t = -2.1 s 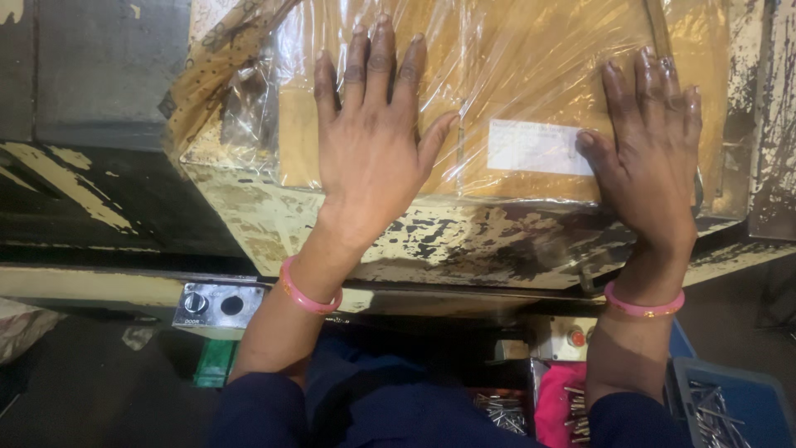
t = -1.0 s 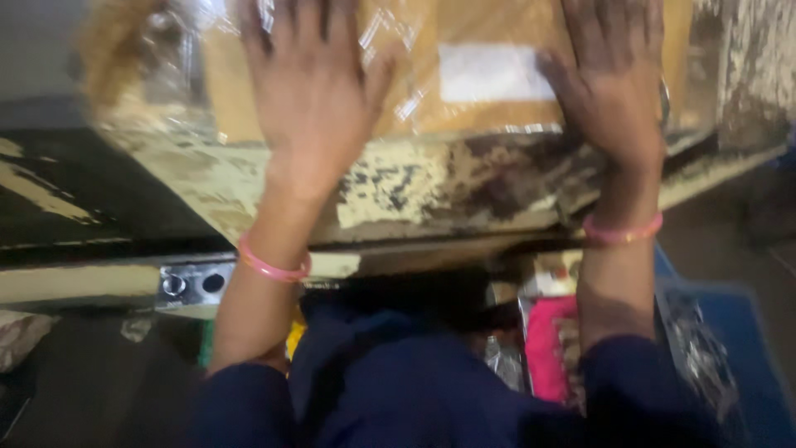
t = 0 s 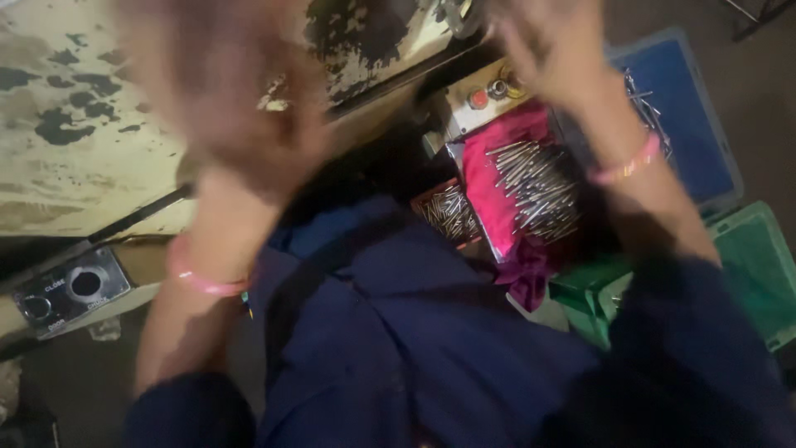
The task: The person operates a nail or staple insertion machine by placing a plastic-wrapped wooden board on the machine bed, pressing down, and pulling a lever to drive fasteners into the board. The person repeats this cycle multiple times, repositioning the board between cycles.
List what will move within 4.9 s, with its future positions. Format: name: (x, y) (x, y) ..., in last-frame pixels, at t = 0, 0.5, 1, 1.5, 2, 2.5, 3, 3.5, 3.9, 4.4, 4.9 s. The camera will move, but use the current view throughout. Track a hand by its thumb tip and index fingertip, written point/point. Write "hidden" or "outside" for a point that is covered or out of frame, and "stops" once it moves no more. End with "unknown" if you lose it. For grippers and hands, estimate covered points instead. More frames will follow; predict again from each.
sliding machine door with plastic-wrapped brown panel: (174, 68) (174, 68) (227, 70) (110, 87) outside outside outside outside outside outside outside
small steel pin: hidden hidden hidden hidden (518, 122) (386, 90) outside outside outside hidden hidden
left hand: (298, 40)/(295, 19) (525, 7)/outside outside/(513, 5) unknown
right hand: (500, 62)/(493, 54) (512, 150)/(509, 142) (511, 150)/(511, 135) (512, 148)/(512, 136) (512, 131)/(515, 119) (404, 90)/(392, 83) outside outside outside outside outside

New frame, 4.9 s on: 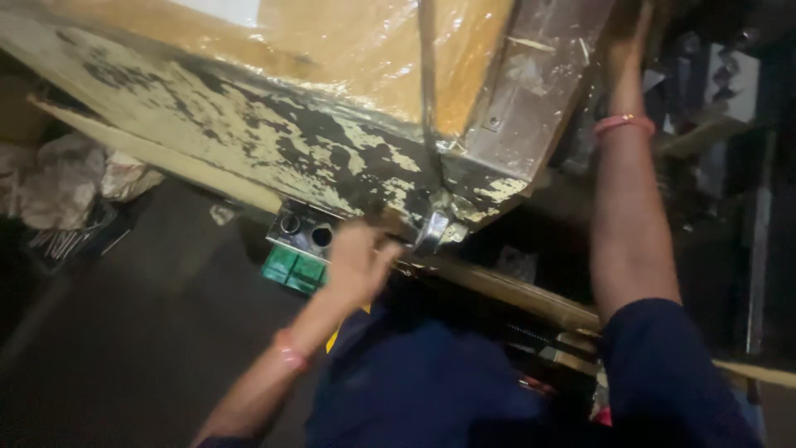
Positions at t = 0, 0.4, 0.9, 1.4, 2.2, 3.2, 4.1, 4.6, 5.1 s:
sliding machine door with plastic-wrapped brown panel: (311, 75) (311, 75) (311, 75) (311, 75) (377, 111) (406, 176) (595, 180) (685, 152) (685, 152)
black rotary switch knob: (290, 224) (276, 233) (264, 241) (259, 236) (305, 225) stops
left hand: (390, 248)/(381, 232) (272, 233)/(268, 235) (259, 226)/(265, 241) (262, 237)/(253, 239) (425, 255)/(413, 211) (494, 262)/(471, 211) (759, 323)/(767, 307) outside (662, 78)/outside
right hand: outside outside/(594, 12) outside/(582, 26) outside/(567, 17) (574, 249)/(582, 250) (672, 409)/(673, 352) (710, 421)/(709, 380) outside (788, 131)/outside

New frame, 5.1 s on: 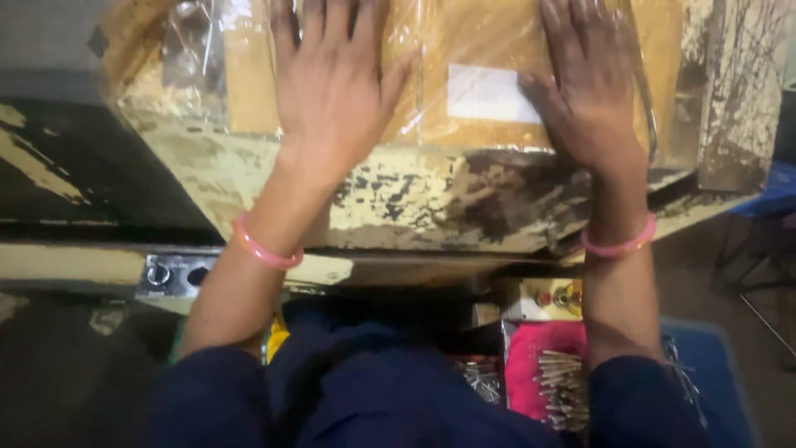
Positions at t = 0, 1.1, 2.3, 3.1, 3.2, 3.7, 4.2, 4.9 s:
left hand: (412, 51)/outside (420, 76)/(385, 2) (420, 74)/outside (417, 75)/(386, 5) stops
right hand: (526, 79)/(553, 10) (527, 93)/(552, 26) (527, 89)/(552, 20) stops

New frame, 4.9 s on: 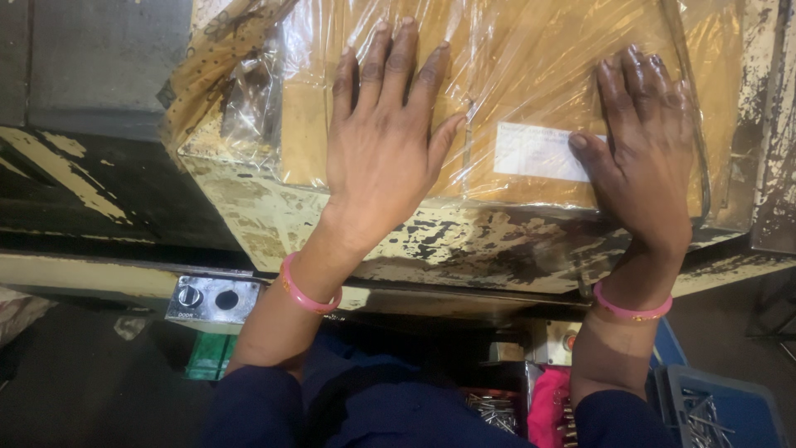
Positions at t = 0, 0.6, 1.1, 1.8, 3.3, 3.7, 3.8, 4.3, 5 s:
sliding machine door with plastic-wrapped brown panel: (490, 147) (490, 147) (490, 147) (490, 147) (490, 147) (490, 147) (490, 147) (490, 147) (449, 234)
left hand: (461, 115)/(435, 47) (461, 116)/(435, 47) (461, 116)/(436, 50) (461, 117)/(435, 49) (457, 170)/(446, 143) (589, 286)/(604, 256) (596, 294)/(604, 255) (633, 268)/(621, 249) (646, 259)/(629, 255)

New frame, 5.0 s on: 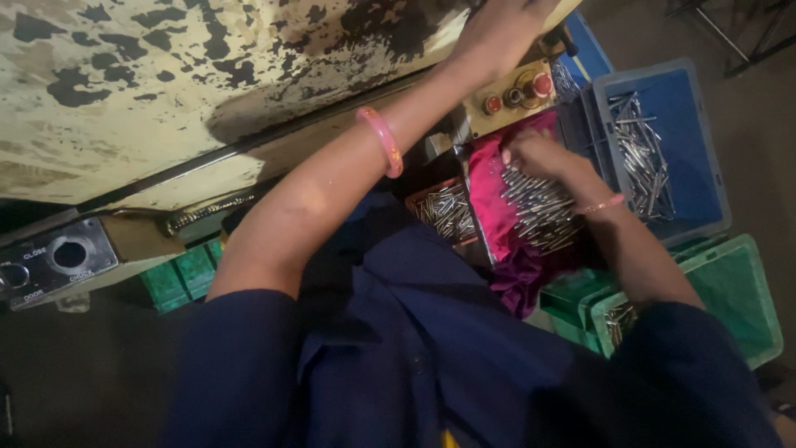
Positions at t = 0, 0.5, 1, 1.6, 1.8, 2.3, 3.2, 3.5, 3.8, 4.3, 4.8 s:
sliding machine door with plastic-wrapped brown panel: (230, 56) (204, 33) outside outside outside outside outside outside hidden hidden hidden
small steel pin: hidden (525, 147) (528, 84) outside outside hidden hidden hidden hidden hidden hidden
black rotary switch knob: (12, 275) (12, 275) (12, 275) (12, 275) (12, 275) (12, 275) (12, 275) (12, 275) (33, 279) (55, 283) (31, 287)
left hand: outside outside (415, 6)/outside (115, 144)/(136, 149) (146, 164)/(165, 169) (174, 176)/(178, 168) (203, 185)/(198, 176) (210, 181)/(199, 165) (98, 215)/(57, 199) (65, 279)/(63, 283) (42, 276)/(60, 281)
right hand: (516, 168)/(508, 159) (518, 153)/(509, 146) (526, 102)/(521, 102) outside outside outside outside outside outside outside outside

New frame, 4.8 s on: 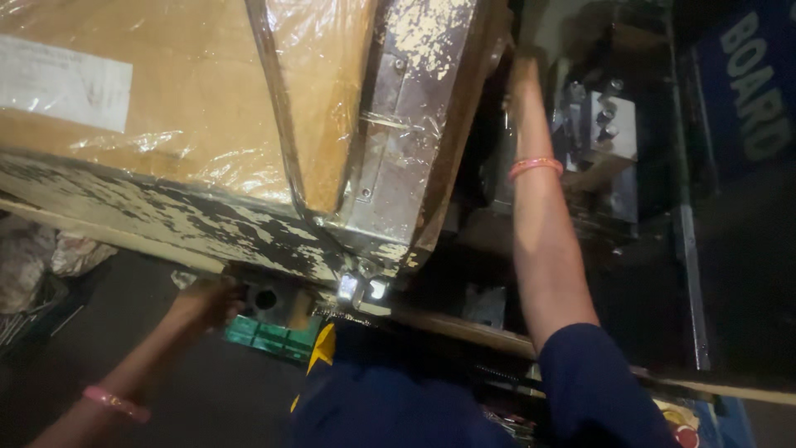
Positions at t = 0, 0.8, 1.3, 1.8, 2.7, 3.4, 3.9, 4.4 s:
sliding machine door with plastic-wrapped brown panel: (218, 143) (218, 143) (310, 210) (348, 215) (500, 227) (560, 198) stops
black rotary switch knob: (230, 292) (247, 286) stops
left hand: (237, 287)/(241, 295) (318, 301)/(306, 275) (372, 287)/(319, 244) (413, 294)/(363, 249) (673, 339)/(676, 327) (711, 363)/(739, 348) (539, 107)/(506, 29) (539, 114)/(508, 11)
right hand: (527, 46)/(514, 53) (490, 107)/(491, 110) (703, 392)/(708, 389) (674, 421)/(668, 386) (653, 447)/(644, 372) outside (667, 142)/(746, 60) (666, 152)/(742, 64)

